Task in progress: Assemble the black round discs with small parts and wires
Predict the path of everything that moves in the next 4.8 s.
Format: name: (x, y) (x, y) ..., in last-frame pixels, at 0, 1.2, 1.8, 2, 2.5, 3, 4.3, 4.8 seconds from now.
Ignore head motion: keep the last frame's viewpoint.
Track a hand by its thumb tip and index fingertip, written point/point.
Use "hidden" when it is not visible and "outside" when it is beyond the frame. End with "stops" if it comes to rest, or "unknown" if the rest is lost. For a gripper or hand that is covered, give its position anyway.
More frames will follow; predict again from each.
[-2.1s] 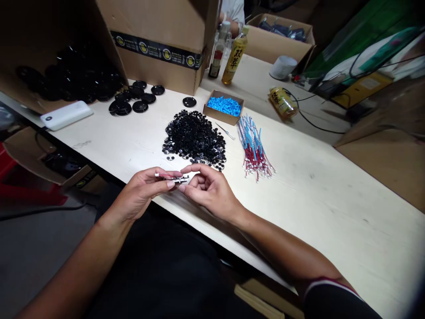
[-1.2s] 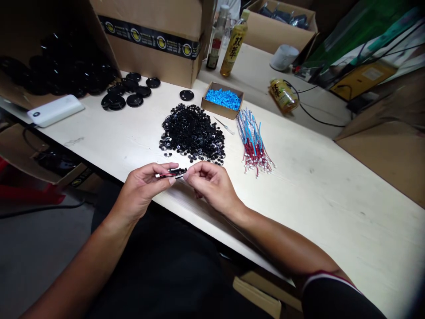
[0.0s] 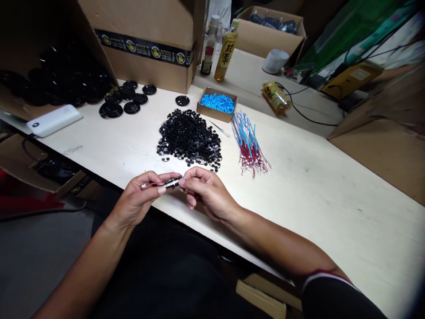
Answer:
black round disc with wires attached: (170, 183) (169, 185) (107, 171) (42, 174) (20, 173) hidden hidden hidden
black round disc: hidden hidden hidden hidden hidden hidden (113, 116) (101, 113)
black round disc: hidden hidden hidden hidden hidden hidden (117, 112) (104, 109)
black round disc: (113, 111) (113, 111) (113, 111) (113, 111) (113, 111) (113, 111) (123, 119) (123, 120)
left hand: (168, 187)/(162, 187) (166, 190)/(160, 189) (100, 176)/(100, 175) (37, 176)/(36, 178) outside/(6, 166) (46, 188)/(53, 187) (122, 119)/(111, 109) (111, 112)/(105, 111)
right hand: (178, 181)/(186, 182) (180, 188)/(177, 179) (180, 174)/(184, 162) (179, 176)/(183, 165) (178, 177)/(183, 166) (178, 175)/(184, 166) (180, 175)/(180, 176) (179, 174)/(179, 176)

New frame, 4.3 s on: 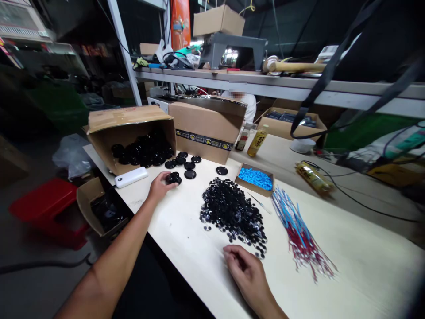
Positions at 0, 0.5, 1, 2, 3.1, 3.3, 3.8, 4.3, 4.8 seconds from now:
black round disc: (171, 179) (166, 177) (161, 175) (162, 184) (161, 182) (161, 183) (161, 183) (160, 185) (163, 184)
black round disc: (175, 176) (169, 176) (188, 192) stops
left hand: (177, 183)/(171, 173) (174, 179)/(168, 175) (165, 174)/(164, 174) (157, 173)/(165, 174) (156, 172)/(164, 173) (155, 173)/(163, 172) (157, 173)/(164, 174) (160, 174)/(162, 173) (162, 181)/(164, 175)

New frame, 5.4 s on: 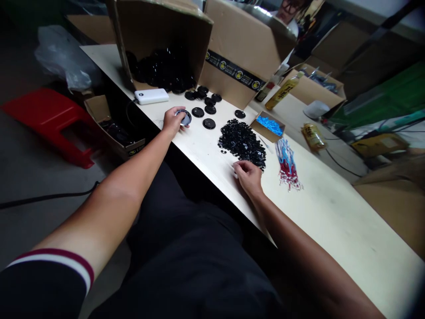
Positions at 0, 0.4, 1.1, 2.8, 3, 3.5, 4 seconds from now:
right hand: (235, 165)/(233, 166) (235, 166)/(233, 168) (237, 176)/(233, 176) (274, 247)/(280, 218) (278, 250)/(280, 219) (281, 255)/(283, 220) (279, 255)/(288, 221)

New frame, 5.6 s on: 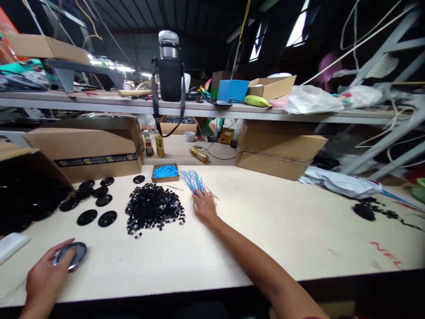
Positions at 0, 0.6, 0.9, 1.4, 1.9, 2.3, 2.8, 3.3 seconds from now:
black round disc: (71, 255) (69, 257) (81, 261) (128, 254) (143, 244) (135, 252) stops
small black ring part: hidden hidden hidden hidden hidden hidden (165, 213) (167, 231)
left hand: (78, 243)/(75, 242) (74, 249)/(69, 239) (88, 253)/(84, 245) (131, 253)/(131, 240) (146, 243)/(143, 229) (138, 251)/(140, 234) stops
right hand: (196, 202)/(192, 197) (200, 201)/(196, 196) (200, 200)/(196, 194) (165, 216)/(163, 208) (158, 216)/(157, 208) (157, 211)/(155, 210) (161, 209)/(161, 210) (166, 231)/(168, 233)

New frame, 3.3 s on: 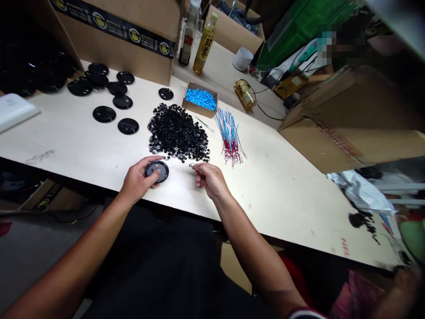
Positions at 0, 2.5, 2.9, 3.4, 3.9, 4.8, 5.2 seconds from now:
black round disc: (157, 172) (154, 175) (154, 189) (149, 179) (167, 183) (177, 188) (176, 188)
small black ring part: (192, 166) (200, 176) (200, 176) (202, 174) (201, 185) (189, 191) (189, 191)
left hand: (162, 171)/(162, 158) (164, 177)/(159, 158) (162, 190)/(159, 180) (156, 177)/(153, 173) (175, 187)/(171, 178) (186, 190)/(183, 185) (181, 186)/(183, 185)
right hand: (195, 166)/(194, 169) (246, 254)/(220, 230) (203, 175)/(196, 168) (201, 176)/(197, 172) (196, 182)/(200, 181) (181, 187)/(180, 185) (175, 187)/(179, 187)

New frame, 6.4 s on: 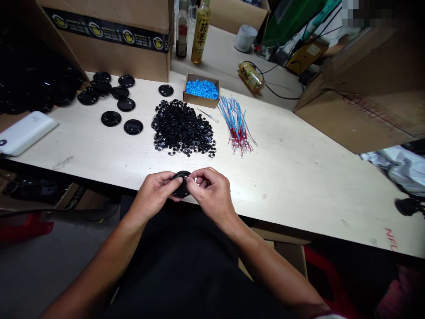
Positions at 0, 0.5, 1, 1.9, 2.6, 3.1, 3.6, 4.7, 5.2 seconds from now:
black round disc: (181, 183) (181, 183) (180, 184) (182, 185) (181, 186) (183, 190) (182, 190) (180, 174) (180, 174)
thin red and blue wire: hidden hidden hidden hidden hidden hidden hidden (238, 144) (249, 141)
left hand: (187, 180)/(188, 181) (186, 182)/(188, 181) (186, 180)/(186, 183) (188, 180)/(189, 181) (188, 182)/(188, 183) (189, 185)/(189, 188) (187, 185)/(186, 190) (182, 170)/(177, 175) (173, 170)/(168, 170)
right hand: (190, 180)/(188, 181) (188, 179)/(187, 182) (188, 179)/(188, 182) (187, 178)/(188, 178) (185, 178)/(187, 178) (185, 181)/(187, 181) (184, 181)/(187, 181) (235, 152)/(233, 151) (252, 142)/(255, 145)

